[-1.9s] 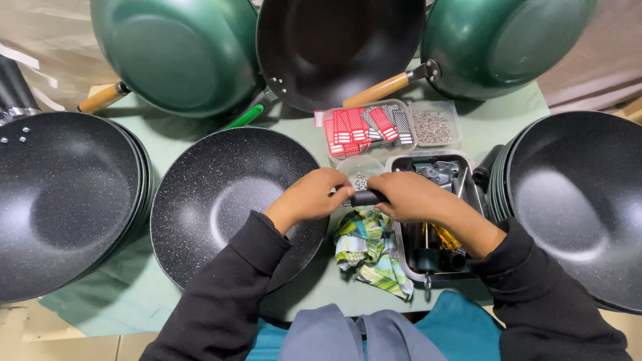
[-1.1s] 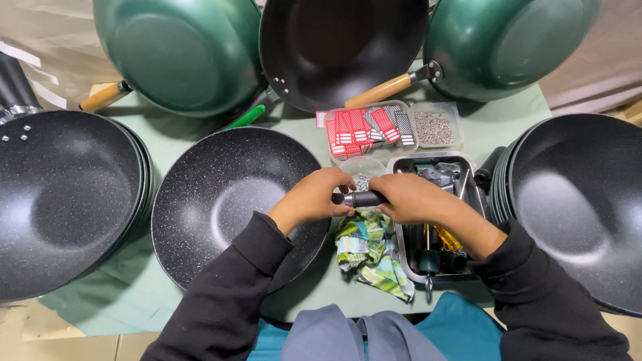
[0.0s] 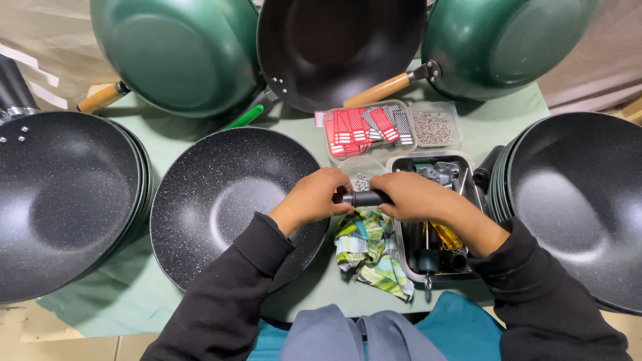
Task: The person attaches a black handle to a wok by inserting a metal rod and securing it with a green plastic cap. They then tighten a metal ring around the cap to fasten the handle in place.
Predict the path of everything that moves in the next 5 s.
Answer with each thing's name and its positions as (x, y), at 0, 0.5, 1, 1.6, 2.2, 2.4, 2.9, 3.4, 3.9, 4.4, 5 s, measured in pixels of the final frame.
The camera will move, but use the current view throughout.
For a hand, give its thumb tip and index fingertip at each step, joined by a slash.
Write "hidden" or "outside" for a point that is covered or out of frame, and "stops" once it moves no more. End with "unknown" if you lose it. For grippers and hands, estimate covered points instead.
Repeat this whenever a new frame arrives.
right hand: (380, 208)/(374, 192) (378, 208)/(372, 193) (378, 209)/(372, 194) (377, 181)/(375, 180) (369, 208)/(366, 193) (374, 207)/(370, 192) (367, 209)/(365, 193) stops

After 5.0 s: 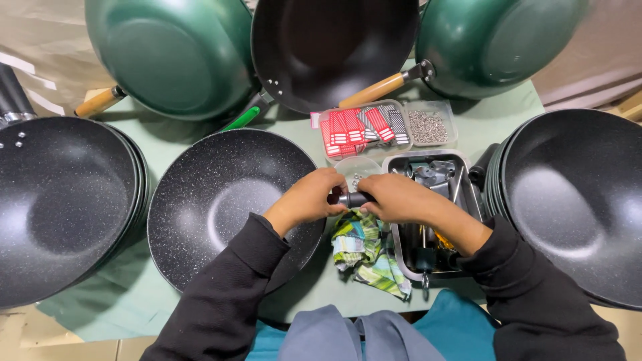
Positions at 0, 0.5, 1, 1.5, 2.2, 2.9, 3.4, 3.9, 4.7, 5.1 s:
black tubular wok handle: (365, 199) (361, 199) (382, 199) (375, 199) (382, 197) (384, 195) (383, 196) (384, 195) (382, 195) (393, 192)
metal ring rod with green cap: hidden hidden hidden hidden hidden hidden (449, 205) (447, 192) (432, 181) (429, 180)
left hand: (346, 209)/(341, 194) (350, 212)/(348, 195) (349, 212)/(346, 195) (350, 212)/(346, 196) (350, 210)/(347, 195) (351, 208)/(350, 193) (351, 207)/(349, 193) (350, 207)/(348, 193) (352, 204)/(351, 191) (405, 201)/(397, 172)
right hand: (362, 209)/(363, 195) (361, 209)/(363, 195) (397, 163)/(395, 167) (386, 212)/(381, 194) (441, 180)/(443, 170) (447, 220)/(457, 211) (438, 222)/(448, 219) (440, 193)/(443, 182) (414, 185)/(415, 180) (411, 186)/(413, 181)

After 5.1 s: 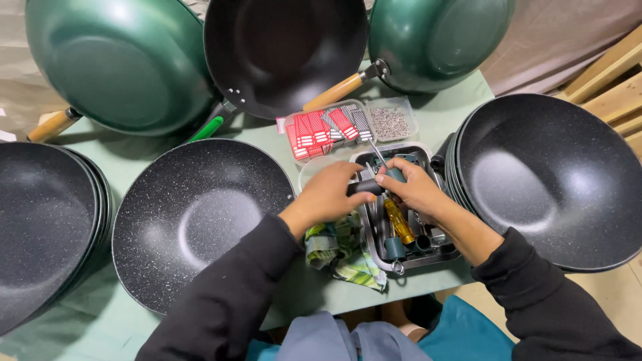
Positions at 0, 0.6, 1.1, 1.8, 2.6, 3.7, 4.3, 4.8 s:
metal ring rod with green cap: (394, 173) (423, 148) (414, 151) (378, 171) (349, 164) (353, 164) (353, 161) (374, 172)
left hand: (371, 196)/(362, 169) (366, 202)/(367, 181) (342, 207)/(342, 192) (350, 209)/(346, 186) (324, 157)/(333, 153) (344, 159)/(339, 148) (340, 156)/(334, 151) (369, 179)/(375, 180)
right hand: (378, 181)/(379, 176) (406, 147)/(407, 138) (392, 161)/(410, 137) (378, 181)/(368, 163) (397, 172)/(399, 129) (371, 173)/(374, 163) (371, 172)/(371, 158) (375, 179)/(365, 153)

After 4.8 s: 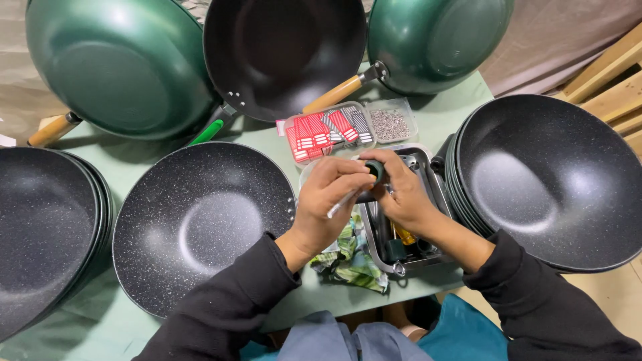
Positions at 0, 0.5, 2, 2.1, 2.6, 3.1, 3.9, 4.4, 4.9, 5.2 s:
black tubular wok handle: (363, 197) hidden (348, 194) stops
metal ring rod with green cap: (371, 172) (377, 174) (454, 184) (449, 184) (399, 189) (392, 188) stops
left hand: (366, 180)/(372, 181) (371, 183)/(375, 181) (317, 215)/(318, 197) stops
right hand: (373, 180)/(362, 154) (375, 181)/(370, 154) (484, 194)/(464, 184) (486, 203)/(458, 188) (421, 200)/(405, 185) (405, 200)/(397, 183) (395, 199)/(390, 181) (395, 198)/(385, 170) (411, 186)/(405, 179) (412, 182)/(406, 177)

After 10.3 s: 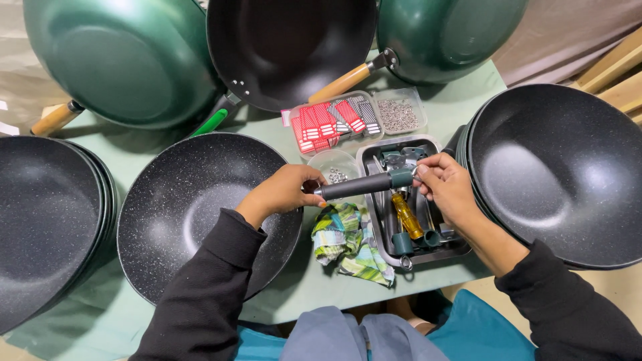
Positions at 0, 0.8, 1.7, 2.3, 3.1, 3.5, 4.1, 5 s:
right hand: (420, 168)/(419, 164) (422, 163)/(421, 162) (398, 191)/(403, 166) (395, 199)/(392, 172) (395, 199)/(391, 171) (391, 202)/(388, 169) (393, 198)/(393, 173) (392, 196)/(388, 167)

